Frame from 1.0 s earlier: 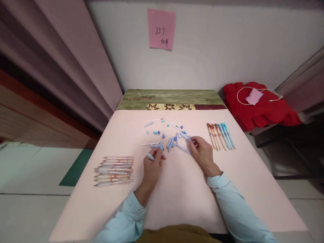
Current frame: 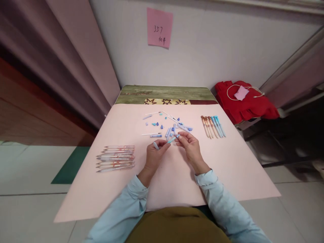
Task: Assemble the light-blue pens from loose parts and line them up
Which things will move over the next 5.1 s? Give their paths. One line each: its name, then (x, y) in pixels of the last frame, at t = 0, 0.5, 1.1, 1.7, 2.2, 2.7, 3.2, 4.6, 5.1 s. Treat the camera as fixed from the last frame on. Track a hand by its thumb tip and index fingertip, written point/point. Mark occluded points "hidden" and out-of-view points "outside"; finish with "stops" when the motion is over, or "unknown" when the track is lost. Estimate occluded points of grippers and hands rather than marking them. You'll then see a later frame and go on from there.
light-blue pen lower barrel: (156, 146) (157, 147) (157, 147) (154, 144) (162, 145) (153, 145) (159, 138) (143, 131) (143, 138)
light-blue pen upper barrel: (172, 140) (172, 141) (171, 140) (177, 139) (180, 139) (174, 139) (167, 142) (151, 128) (152, 135)
left hand: (170, 144)/(168, 144) (171, 145)/(169, 144) (171, 145)/(170, 144) (166, 141)/(167, 139) (169, 147)/(170, 145) (161, 145)/(163, 147) (173, 139)/(169, 141) (152, 125)/(155, 127) (154, 133)/(154, 137)
right hand: (179, 136)/(179, 134) (177, 139)/(176, 137) (173, 142)/(173, 136) (182, 136)/(180, 136) (185, 135)/(184, 137) (176, 132)/(177, 138) (169, 136)/(172, 140) (164, 122)/(163, 121) (172, 137)/(171, 136)

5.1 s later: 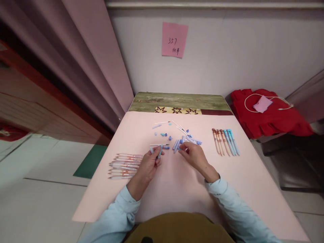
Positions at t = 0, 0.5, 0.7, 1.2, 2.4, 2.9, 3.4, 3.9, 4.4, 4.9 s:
light-blue pen lower barrel: (152, 151) (158, 147) (161, 150) (150, 146) (150, 151) (150, 149) (150, 151) (163, 152) (167, 154) (173, 160)
light-blue pen upper barrel: (160, 152) (166, 147) (169, 153) (156, 144) (172, 155) (173, 156) (173, 158) stops
white ink refill: (158, 145) (158, 145) (158, 145) (158, 145) (158, 145) (158, 145) (153, 146) (199, 151) (186, 160) (197, 156)
small light-blue pen cap: hidden (173, 151) (171, 144) (160, 139) hidden hidden hidden (181, 154) stops
left hand: (162, 147)/(162, 149) (168, 145)/(169, 147) (170, 150)/(170, 152) (160, 143)/(159, 143) (150, 146)/(152, 143) (147, 146)/(147, 146) (148, 148)/(147, 147) (163, 151)/(161, 149) (166, 153)/(167, 150) (174, 159)/(175, 145)
right hand: (180, 151)/(179, 149) (175, 148)/(174, 150) (173, 144)/(171, 146) (160, 141)/(160, 142) (172, 157)/(174, 157) (161, 143)/(162, 144) (156, 146)/(156, 147) (208, 147)/(209, 144) (192, 166)/(197, 159) (207, 160)/(212, 155)

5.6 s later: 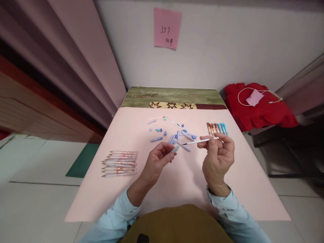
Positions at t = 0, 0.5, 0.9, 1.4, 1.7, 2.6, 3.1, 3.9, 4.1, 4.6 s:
light-blue pen lower barrel: (174, 151) (177, 143) (170, 145) (169, 151) (170, 159) (159, 154) (156, 149) stops
white ink refill: (198, 141) (212, 144) (186, 170) (179, 180) (174, 186) (159, 168) (157, 156) (155, 150) (154, 150) (151, 149)
left hand: (175, 154)/(174, 150) (179, 144)/(178, 140) (171, 142)/(174, 141) (170, 148)/(172, 145) (168, 154)/(173, 154) (158, 153)/(160, 152) (157, 150)/(158, 148) (157, 149)/(158, 146) stops
right hand: (213, 139)/(216, 137) (226, 140)/(228, 138) (199, 163)/(201, 160) (192, 170)/(196, 167) (182, 170)/(178, 167) (188, 138)/(188, 133) (192, 145)/(189, 143) (184, 134)/(182, 134) (185, 132)/(184, 132) (182, 129)/(183, 130)

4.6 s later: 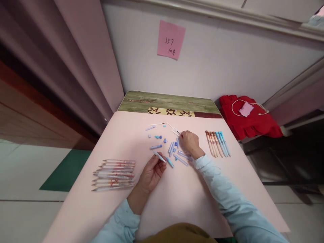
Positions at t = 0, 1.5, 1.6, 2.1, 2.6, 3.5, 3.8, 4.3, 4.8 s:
light-blue pen lower barrel: (158, 155) (159, 158) (160, 158) (160, 158) (158, 158) (165, 159) (162, 162) (184, 186) (187, 155)
white ink refill: (163, 160) (163, 167) (164, 167) (163, 165) (161, 165) (171, 169) (171, 171) (188, 172) (188, 148)
left hand: (159, 156)/(161, 154) (161, 159)/(164, 159) (162, 160)/(165, 160) (160, 159)/(164, 157) (158, 157)/(162, 157) (169, 164)/(170, 162) (171, 168)/(169, 168) (183, 193)/(186, 177) (193, 155)/(189, 154)
right hand: (183, 136)/(183, 138) (147, 137)/(147, 128) (148, 141)/(146, 133) (183, 143)/(178, 140) (166, 127)/(161, 125) (177, 175)/(174, 179) (176, 178)/(176, 181) (191, 166)/(189, 170) (191, 145)/(187, 147)

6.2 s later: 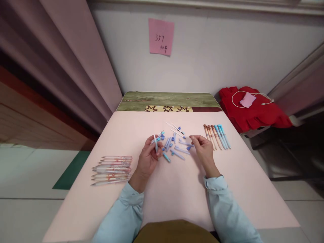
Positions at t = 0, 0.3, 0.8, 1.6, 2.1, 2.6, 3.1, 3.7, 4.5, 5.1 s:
light-blue pen lower barrel: (156, 147) (158, 155) (155, 153) (158, 155) (161, 158) (163, 160) (163, 162) (164, 160) (161, 156) (152, 151)
white ink refill: (155, 139) (156, 147) (154, 146) (158, 148) (161, 148) (163, 150) (166, 151) (167, 150) (161, 151) (151, 146)
lavender pen barrel: (184, 143) (184, 143) (184, 144) (195, 139) stops
left hand: (156, 143)/(156, 137) (157, 148)/(159, 148) (154, 147)/(157, 148) (158, 148)/(162, 150) (163, 151)/(164, 148) (164, 153)/(166, 150) (167, 154)/(166, 152) (166, 152)/(168, 154) (170, 157)/(169, 156) (162, 150)/(160, 150)
right hand: (193, 137)/(190, 138) (180, 152)/(182, 153) (185, 151)/(187, 153) (193, 142)/(193, 143) (196, 147)/(192, 146) (187, 146)/(185, 146) (190, 143)/(188, 143) (180, 148)/(179, 145) (170, 154)/(173, 160) (180, 143)/(178, 143)

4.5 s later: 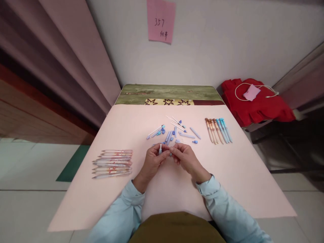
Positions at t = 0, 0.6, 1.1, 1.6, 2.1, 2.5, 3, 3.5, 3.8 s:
light-blue pen lower barrel: (160, 150) (152, 145) (154, 146) (157, 148) (158, 150) stops
white ink refill: (160, 145) (150, 140) (154, 142) (157, 143) stops
left hand: (170, 151)/(169, 150) (162, 143)/(160, 144) (164, 145)/(163, 145) (166, 147)/(165, 147) (167, 149)/(166, 149) stops
right hand: (170, 148)/(173, 154) (180, 137)/(178, 137) (175, 148)/(174, 149) (171, 147)/(171, 146) (169, 146)/(169, 149) stops

